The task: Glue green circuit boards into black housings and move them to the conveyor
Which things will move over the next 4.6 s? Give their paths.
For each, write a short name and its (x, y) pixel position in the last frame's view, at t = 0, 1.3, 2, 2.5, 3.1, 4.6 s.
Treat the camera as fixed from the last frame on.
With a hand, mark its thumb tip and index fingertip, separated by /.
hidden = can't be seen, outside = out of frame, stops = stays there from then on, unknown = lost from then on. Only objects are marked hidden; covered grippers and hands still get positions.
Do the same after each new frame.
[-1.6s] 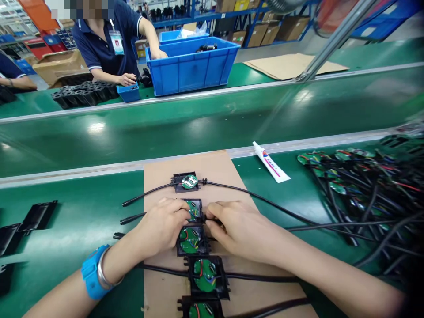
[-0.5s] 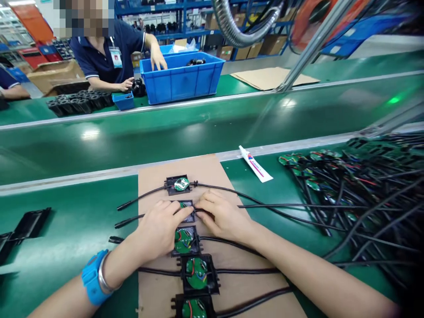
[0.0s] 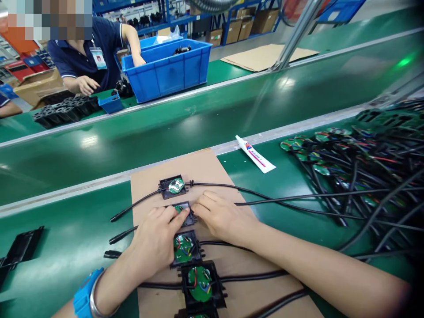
left hand: (168, 232)/(187, 212) (157, 189)/(158, 191) (156, 190)/(159, 190) (155, 200)/(159, 198) (154, 212)/(167, 194) (168, 205)/(183, 191)
right hand: (200, 211)/(197, 214) (177, 183)/(188, 189) (178, 190)/(175, 190) (182, 199)/(179, 198) (186, 202)/(180, 199) (189, 188)/(192, 187)

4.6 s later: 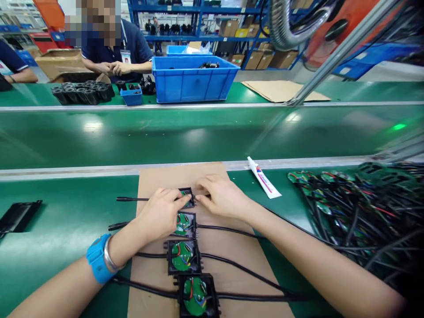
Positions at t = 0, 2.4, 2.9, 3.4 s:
bunch of black housings with wired boards: (184, 256) (110, 137) (35, 148) (35, 148)
set of black plastic housings: (19, 217) (19, 217) (19, 229) (35, 230)
left hand: (175, 207)/(191, 197) (97, 162)/(95, 147) outside outside
right hand: (198, 196)/(200, 195) (130, 147)/(129, 148) (11, 236)/(1, 241) outside

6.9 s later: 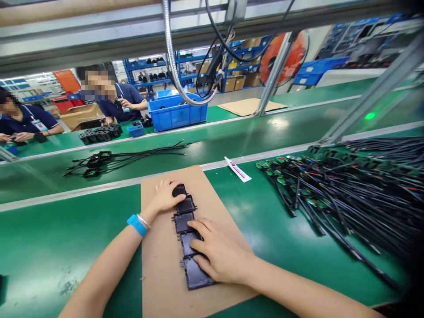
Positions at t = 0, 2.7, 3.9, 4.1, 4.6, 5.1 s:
set of black plastic housings: (191, 243) (182, 239) stops
round green circuit board with cables: hidden outside (164, 165) (143, 178) (132, 179) (150, 190)
round green circuit board with cables: hidden outside (144, 189) (120, 198) (109, 203) (140, 211)
round green circuit board with cables: hidden outside (118, 220) (90, 231) (76, 236) (128, 237)
left hand: (182, 194)/(181, 184) (235, 215)/(238, 198) (150, 227)/(170, 232) (117, 230)/(134, 237) (128, 235)/(134, 156) (116, 243)/(146, 218)
right hand: (197, 260)/(196, 251) outside (262, 194)/(251, 167) (293, 183)/(275, 153) (210, 174)/(221, 188) (226, 171)/(227, 160)

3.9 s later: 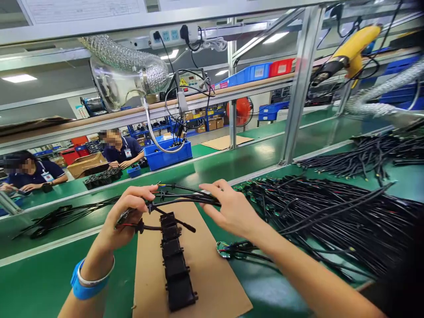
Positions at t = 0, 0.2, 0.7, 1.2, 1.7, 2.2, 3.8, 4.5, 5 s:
round green circuit board with cables: (151, 192) (138, 202) (131, 202) (143, 212) (170, 217) stops
round green circuit board with cables: (138, 205) (124, 213) (119, 214) (136, 225) (166, 226) (166, 229) (164, 225) stops
round green circuit board with cables: (124, 218) (108, 227) (104, 226) (127, 237) (160, 236) (162, 238) (159, 232) stops
round green circuit board with cables: (223, 249) (223, 249) (223, 249) (223, 249) (223, 249) (222, 251) (178, 271) (172, 287) (172, 265)
round green circuit board with cables: hidden hidden hidden (231, 249) (231, 249) (230, 249) (170, 296) (180, 307) (179, 308)
left hand: (139, 213)/(147, 214) (124, 221)/(132, 222) (129, 224)/(133, 186) (120, 241)/(139, 229) (154, 232)/(151, 237) (155, 235)/(153, 233) (160, 301)/(167, 288) (171, 293)/(170, 294) (158, 274)/(159, 272)
right hand: (209, 204)/(202, 188) (223, 195)/(212, 178) (170, 191)/(179, 199) (184, 191)/(188, 185) (227, 195)/(229, 193) (233, 252)/(229, 243) unknown

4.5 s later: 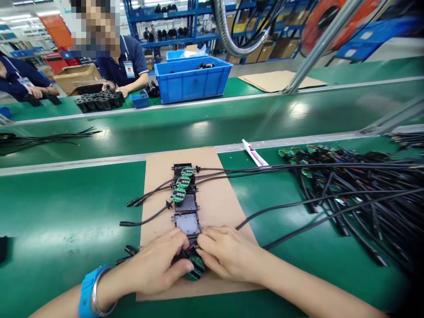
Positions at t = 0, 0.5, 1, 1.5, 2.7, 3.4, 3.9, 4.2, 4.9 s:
round green circuit board with cables: (187, 172) (187, 172) (187, 172) (187, 172) (184, 163) (180, 166) stops
round green circuit board with cables: (189, 254) (187, 224) (190, 227) stops
round green circuit board with cables: (195, 268) (193, 266) (192, 263) (194, 255) stops
left hand: (188, 260)/(185, 257) (170, 228)/(170, 223) (160, 257)/(164, 254) (161, 252)/(157, 252) (164, 171)/(164, 171) (183, 203)/(177, 188) (171, 185)/(172, 186) (171, 185)/(172, 187) (167, 193)/(167, 192)
right hand: (202, 250)/(205, 250) (211, 218)/(212, 224) (227, 251)/(226, 258) (228, 242)/(231, 252) (192, 165)/(193, 161) (188, 196)/(189, 189) (204, 177)/(204, 180) (208, 179)/(208, 183) (205, 181)/(205, 185)

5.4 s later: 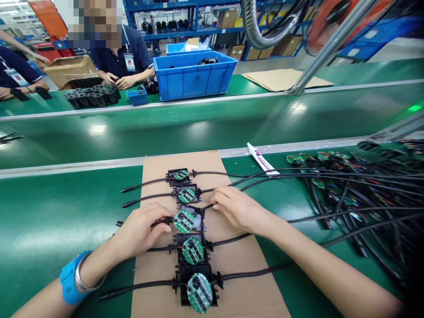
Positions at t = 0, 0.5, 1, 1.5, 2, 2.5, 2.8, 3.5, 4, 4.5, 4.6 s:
white glue tube: (262, 160) (262, 160) (262, 160) (255, 141) (193, 164) (196, 172) (183, 164) (183, 164) (186, 167) (187, 166) (190, 167)
left hand: (170, 224)/(173, 220) (169, 219)/(171, 217) (173, 227)/(173, 215) (182, 192)/(185, 190) (200, 181)/(197, 191) (197, 183)/(197, 192) (191, 176)/(188, 181) (197, 178)/(192, 177) (198, 181)/(196, 188) (200, 186)/(202, 187) (198, 182)/(201, 190)
right hand: (217, 204)/(215, 207) (224, 211)/(224, 218) (232, 201)/(228, 203) (247, 135)/(244, 134) (196, 180)/(199, 188) (199, 179)/(204, 189) (192, 187)/(195, 195) (195, 199)/(194, 185) (200, 184)/(206, 181) (203, 186)/(201, 192) (201, 185)/(206, 187)

